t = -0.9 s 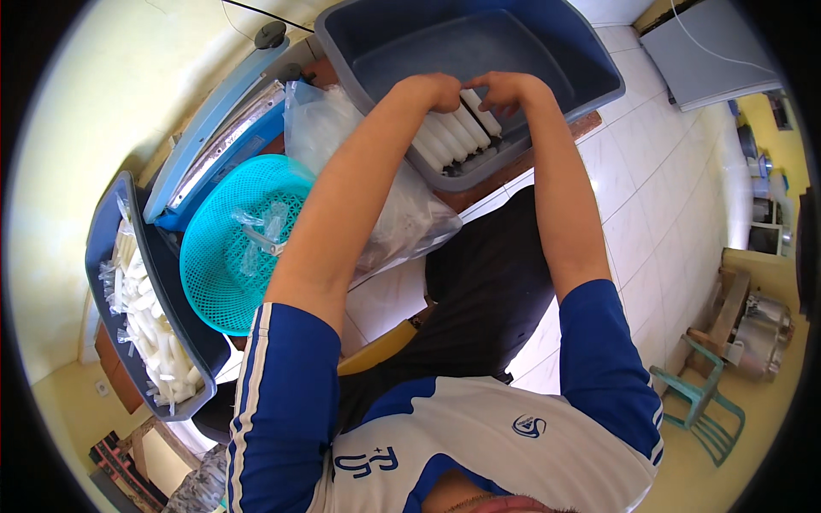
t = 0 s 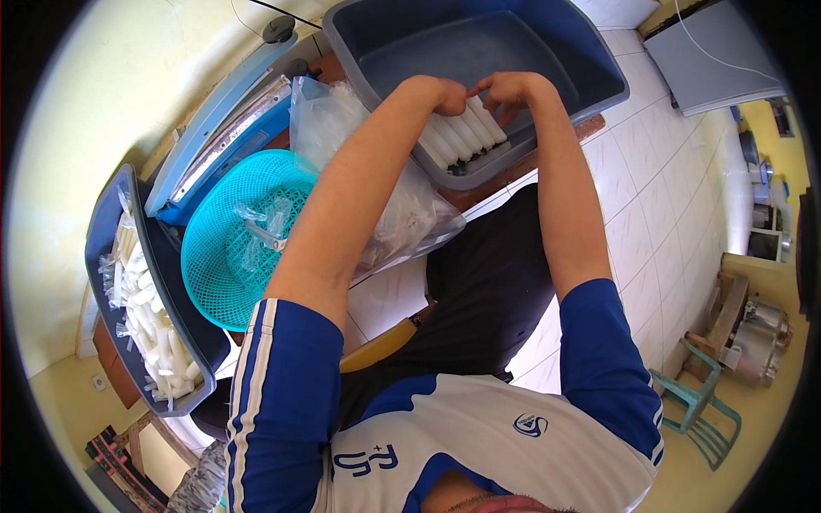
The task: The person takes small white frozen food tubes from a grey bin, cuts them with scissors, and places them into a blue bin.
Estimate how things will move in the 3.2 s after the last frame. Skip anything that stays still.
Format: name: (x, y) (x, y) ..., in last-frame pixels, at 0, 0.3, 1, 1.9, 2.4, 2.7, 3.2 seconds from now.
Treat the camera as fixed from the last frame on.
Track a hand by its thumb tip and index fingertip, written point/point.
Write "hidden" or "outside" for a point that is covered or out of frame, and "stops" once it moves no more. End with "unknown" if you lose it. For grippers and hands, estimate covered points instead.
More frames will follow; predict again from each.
left hand: (453, 107)/(458, 106) (454, 107)/(460, 105) (437, 92)/(437, 87) (292, 216)/(288, 201) (193, 312)/(188, 305) (170, 329)/(167, 323) (192, 331)/(174, 322)
right hand: (488, 110)/(470, 95) (486, 111)/(471, 96) (488, 107)/(469, 89) (341, 154)/(358, 148) (214, 274)/(215, 266) (183, 317)/(179, 320) (189, 313)/(185, 309)

